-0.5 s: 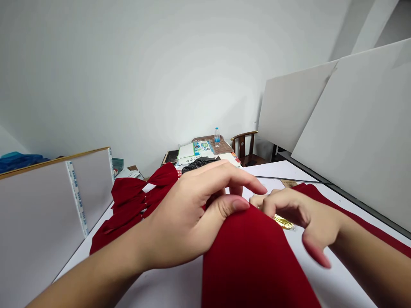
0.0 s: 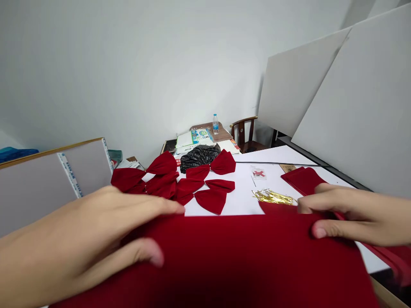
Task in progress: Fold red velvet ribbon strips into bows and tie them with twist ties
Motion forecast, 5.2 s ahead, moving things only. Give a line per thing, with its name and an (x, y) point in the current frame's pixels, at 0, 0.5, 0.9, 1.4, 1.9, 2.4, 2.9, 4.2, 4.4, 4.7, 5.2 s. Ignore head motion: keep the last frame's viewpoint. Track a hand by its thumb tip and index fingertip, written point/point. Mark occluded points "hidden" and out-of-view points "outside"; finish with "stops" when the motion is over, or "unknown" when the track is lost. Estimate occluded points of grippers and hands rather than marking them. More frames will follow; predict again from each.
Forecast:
long red velvet ribbon strip with notched ends: (229, 237) (222, 240) (219, 232) (225, 231) (223, 226) (224, 225) stops

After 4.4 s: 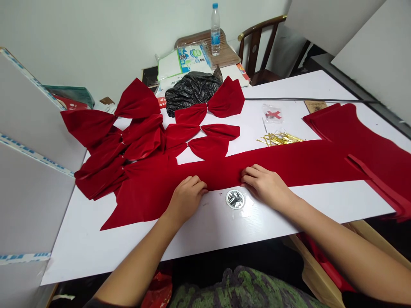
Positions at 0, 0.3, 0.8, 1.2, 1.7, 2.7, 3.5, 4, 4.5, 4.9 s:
long red velvet ribbon strip with notched ends: (223, 173) (222, 173) (223, 174) (222, 175) (224, 177) (224, 179) (223, 182) stops
right hand: (242, 181)/(245, 184) (241, 181)/(243, 186) (243, 182)/(243, 186) (244, 183)/(253, 186) (246, 181)/(244, 185) (246, 181)/(243, 185) (246, 182)/(251, 186) (244, 179)/(242, 186) stops

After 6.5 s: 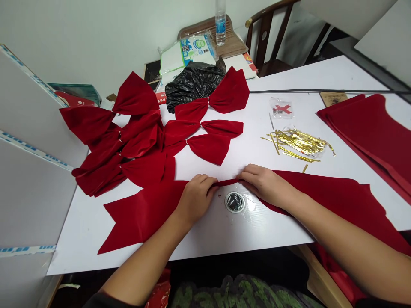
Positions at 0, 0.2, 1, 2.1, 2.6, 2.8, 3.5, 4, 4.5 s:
long red velvet ribbon strip with notched ends: (227, 182) (227, 183) (222, 183) (267, 173) (238, 161) (230, 158) (212, 150) (218, 136) (220, 131)
red velvet bow loop: (200, 123) (200, 123) (200, 123) (200, 123) (200, 123) (199, 124) (219, 118) (219, 123) (223, 117)
left hand: (216, 186)/(218, 183) (217, 185)/(221, 184) (218, 185)/(221, 185) (236, 206)/(244, 183) (188, 124)/(197, 120) (200, 125)/(201, 124) (215, 124)/(218, 121) (214, 125)/(219, 123) (216, 120)/(225, 121)
right hand: (242, 181)/(237, 182) (236, 189)/(231, 179) (229, 185)/(225, 186) unknown

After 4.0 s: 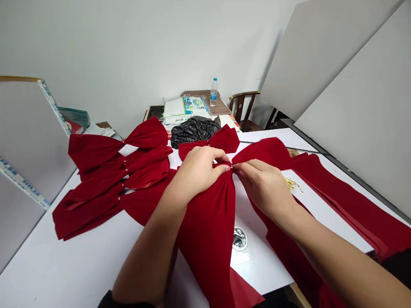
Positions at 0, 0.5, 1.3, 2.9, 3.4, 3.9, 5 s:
long red velvet ribbon strip with notched ends: (230, 174) (234, 170) (237, 167) hidden hidden hidden hidden
red velvet bow loop: (231, 164) (237, 161) (242, 160) hidden hidden hidden hidden
left hand: (228, 165)/(231, 164) (231, 162)/(236, 164) (235, 160)/(242, 163) (250, 159)/(259, 143) (209, 126)/(189, 127) (234, 141)/(216, 133) (237, 147)/(253, 152)
right hand: (238, 173)/(234, 172) (242, 166)/(239, 167) (245, 165)/(243, 159) unknown

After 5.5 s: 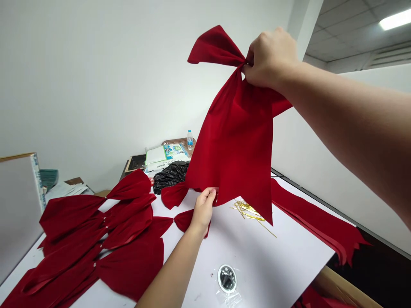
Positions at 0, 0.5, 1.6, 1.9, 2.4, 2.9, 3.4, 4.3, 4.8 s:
long red velvet ribbon strip with notched ends: (241, 73) (213, 143) (183, 175) (202, 185) (206, 207) (216, 213) (217, 212) (217, 215) (217, 218)
red velvet bow loop: (247, 62) (213, 133) (188, 167) (207, 174) (215, 193) (217, 198) (216, 206) (217, 210) (216, 212)
left hand: (216, 188)/(220, 192) (186, 186)/(186, 180) (174, 188)/(174, 180) (194, 189)/(197, 184) (200, 206)/(203, 205) (210, 216)/(212, 215) (215, 211)/(214, 212) (213, 213)/(212, 218) (211, 215)/(212, 220)
right hand: (247, 69)/(251, 65) (215, 136)/(220, 138) (196, 167)/(202, 178) (210, 181)/(211, 180) (214, 196)/(216, 199) (220, 200)/(219, 199) (220, 207)/(219, 208) (217, 216)/(221, 215) (218, 218)/(220, 218)

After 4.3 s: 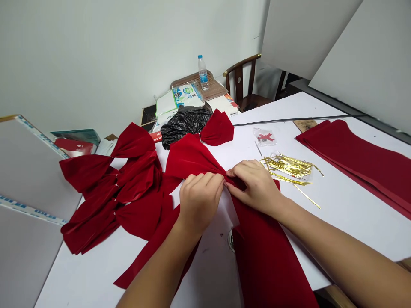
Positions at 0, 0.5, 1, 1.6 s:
right hand: (227, 181)/(232, 180) (228, 183)/(230, 183) (228, 184)/(226, 177) (227, 182)/(223, 176)

